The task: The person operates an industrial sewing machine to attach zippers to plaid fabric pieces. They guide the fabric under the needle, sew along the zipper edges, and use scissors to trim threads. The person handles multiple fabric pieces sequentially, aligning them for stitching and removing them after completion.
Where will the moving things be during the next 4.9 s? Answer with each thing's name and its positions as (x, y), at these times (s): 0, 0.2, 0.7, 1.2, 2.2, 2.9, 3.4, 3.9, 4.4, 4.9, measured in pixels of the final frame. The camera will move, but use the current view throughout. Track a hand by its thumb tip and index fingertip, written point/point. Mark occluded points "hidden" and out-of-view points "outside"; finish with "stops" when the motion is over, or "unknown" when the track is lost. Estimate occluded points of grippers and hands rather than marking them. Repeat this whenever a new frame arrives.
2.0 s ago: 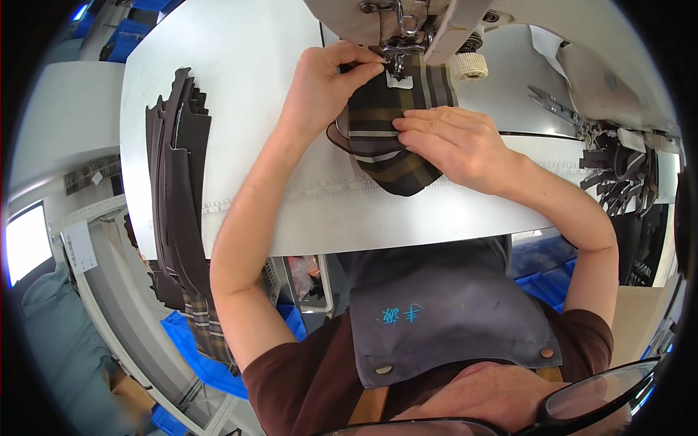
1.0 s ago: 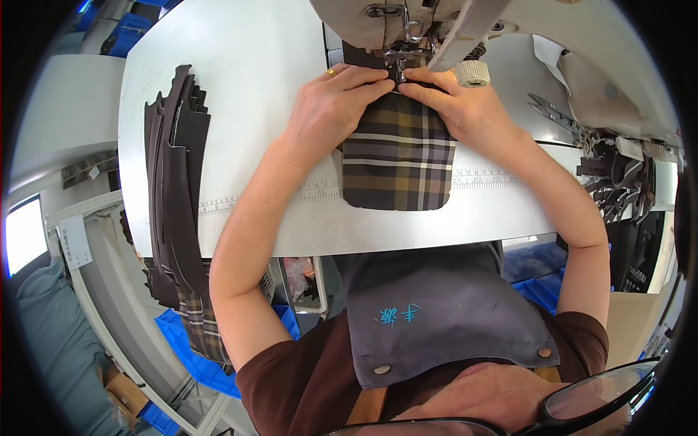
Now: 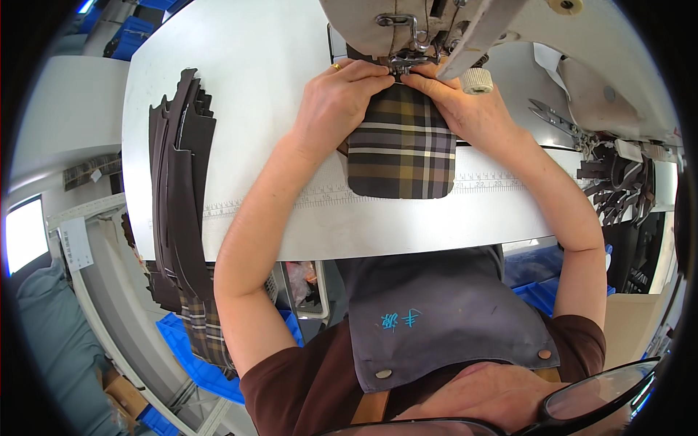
plaid fabric panel with metal zipper: hidden hidden hidden hidden (319, 174) (359, 169) (408, 159) (409, 170) (412, 164) (408, 159)
left hand: (366, 87)/(389, 77) (369, 83)/(388, 74) (369, 87)/(388, 77) (340, 9)/outside (323, 279)/(355, 260) (373, 255)/(377, 171) (425, 257)/(459, 214) (393, 200)/(395, 162) (384, 108)/(390, 88) (379, 91)/(383, 72)
right hand: (432, 94)/(406, 77) (432, 92)/(406, 76) (434, 98)/(407, 78) (436, 98)/(419, 83) (431, 53)/(434, 49) (393, 135)/(379, 92) (428, 112)/(411, 90) (434, 138)/(428, 131) (438, 116)/(432, 108) (428, 112)/(423, 104)

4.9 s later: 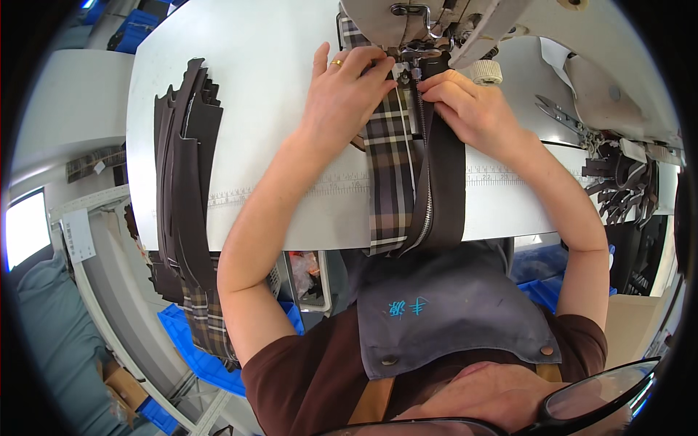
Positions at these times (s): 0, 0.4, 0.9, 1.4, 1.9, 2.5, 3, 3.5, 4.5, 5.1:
dark brown fabric strip: (190, 199) (190, 199) (190, 199) (190, 199) (190, 199) (190, 199) (190, 199) (190, 199) (262, 248) (330, 224)
left hand: (386, 83)/(392, 65) (394, 98)/(398, 82) (396, 102)/(402, 84) (396, 148)/(406, 126) (391, 142)/(400, 129) (393, 128)/(402, 117) (396, 108)/(405, 90) (398, 100)/(401, 88) (296, 209)/(295, 192) (317, 213)/(333, 185)
right hand: (436, 105)/(430, 96) (438, 102)/(431, 91) (442, 104)/(437, 95) (434, 116)/(438, 100) (427, 120)/(417, 102) (426, 124)/(418, 102) (429, 124)/(416, 101) (428, 124)/(418, 99) (435, 117)/(421, 96) (430, 120)/(424, 99)

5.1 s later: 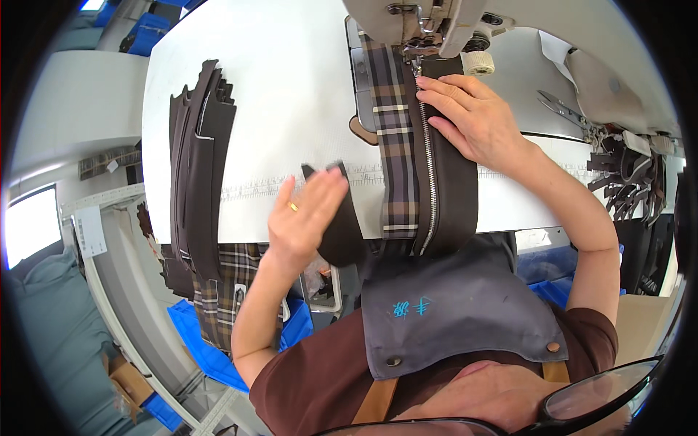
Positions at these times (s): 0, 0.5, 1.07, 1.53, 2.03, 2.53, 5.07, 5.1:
dark brown fabric strip: (338, 218) (382, 162) (384, 157) (386, 154) (389, 159) stops
left hand: (326, 207)/(341, 180) (380, 106)/(401, 85) (384, 104)/(402, 82) (394, 124)/(412, 84) (383, 110)/(410, 86) (386, 111)/(410, 84) (406, 128)/(408, 84) (407, 128)/(410, 83)
right hand: (434, 117)/(426, 96) (432, 121)/(426, 97) (430, 126)/(425, 100) (429, 128)/(422, 100) (434, 127)/(429, 102) (434, 126)/(429, 92) (565, 113)/(559, 73) (540, 109)/(530, 70)

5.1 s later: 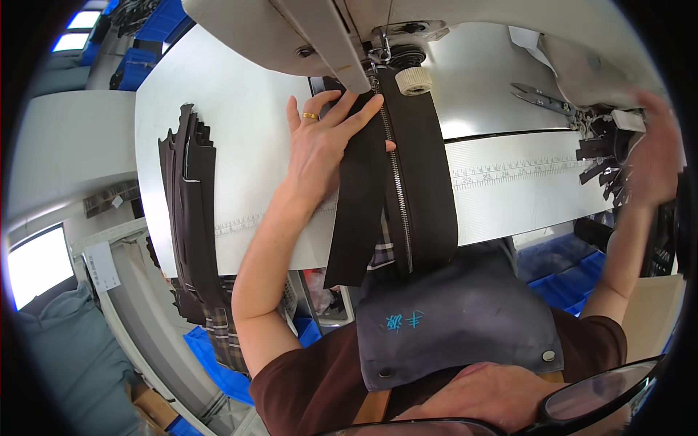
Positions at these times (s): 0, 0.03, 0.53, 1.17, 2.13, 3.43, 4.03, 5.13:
plaid fabric panel with metal zipper: (404, 174) (405, 174) (407, 176) (406, 175) (412, 175) (415, 163) (411, 161) (423, 181)
dark brown fabric strip: (361, 183) (362, 182) (363, 180) (361, 181) (368, 183) (372, 176) (365, 175) (377, 187)
left hand: (383, 143)/(380, 98) (385, 143)/(381, 97) (389, 142)/(383, 95) (392, 144)/(384, 97) (374, 134)/(384, 97) (369, 141)/(380, 114) (366, 125)/(375, 97) (382, 250)/(395, 226)
right hand: (550, 107)/(538, 63) (521, 107)/(505, 64) (382, 61)/(379, 56) (384, 65)/(388, 58) (386, 81)/(396, 72) (393, 82)/(395, 70) (427, 92)/(393, 73) (474, 233)/(440, 226)

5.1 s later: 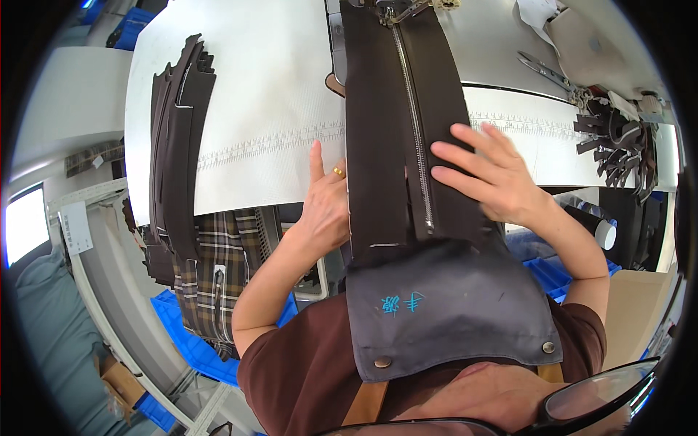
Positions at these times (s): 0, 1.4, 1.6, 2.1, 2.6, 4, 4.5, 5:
plaid fabric panel with metal zipper: (425, 125) (420, 127) (420, 127) (418, 115) (418, 111) (410, 113) (407, 98) (408, 97)
dark brown fabric strip: (376, 131) (382, 131) (384, 129) (384, 123) (384, 118) (371, 42) (364, 26) (365, 20)
left hand: (377, 198)/(393, 171) (382, 176)/(399, 155) (380, 174)/(398, 157) (380, 82)/(387, 56) (382, 76)/(385, 51) (384, 75)/(385, 53) (379, 63)/(381, 42) (378, 60)/(382, 38)
right hand: (474, 181)/(443, 166) (436, 199)/(416, 175) (437, 198)/(417, 172) (437, 201)/(414, 175) (438, 205)/(416, 178) (438, 111)/(410, 94) (430, 65)/(403, 47) (415, 47)/(409, 38)

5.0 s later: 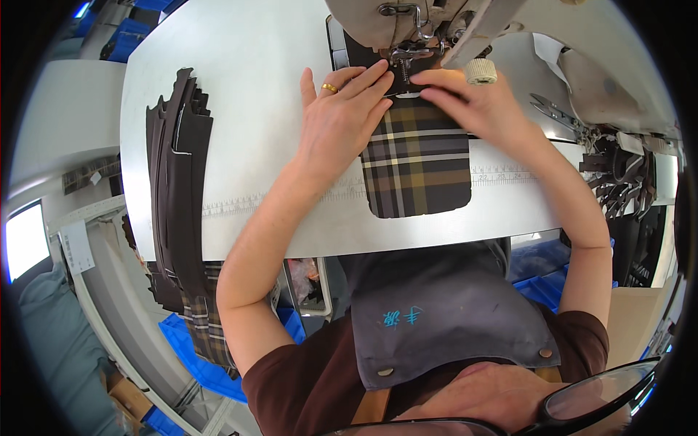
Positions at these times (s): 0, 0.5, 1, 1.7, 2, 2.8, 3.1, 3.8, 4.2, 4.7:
plaid fabric panel with metal zipper: (416, 144) (413, 144) (409, 142) (402, 127) (391, 119) (404, 123) (406, 123) (408, 137) (407, 130) (406, 126)
left hand: (384, 102)/(388, 76) (389, 88)/(390, 80) (377, 80)/(386, 72) (385, 83)/(386, 75) (379, 78)/(384, 71) (386, 75)/(385, 74) (386, 80)/(386, 75) (368, 90)/(389, 77) (367, 80)/(386, 70) (364, 79)/(386, 69)
right hand: (424, 90)/(417, 79) (408, 87)/(406, 78) (416, 93)/(418, 86) (414, 165)/(408, 144) (371, 147)/(381, 138) (416, 165)/(416, 158) (419, 166)/(417, 159) (440, 101)/(409, 82) (438, 94)/(410, 75) (432, 90)/(417, 73)

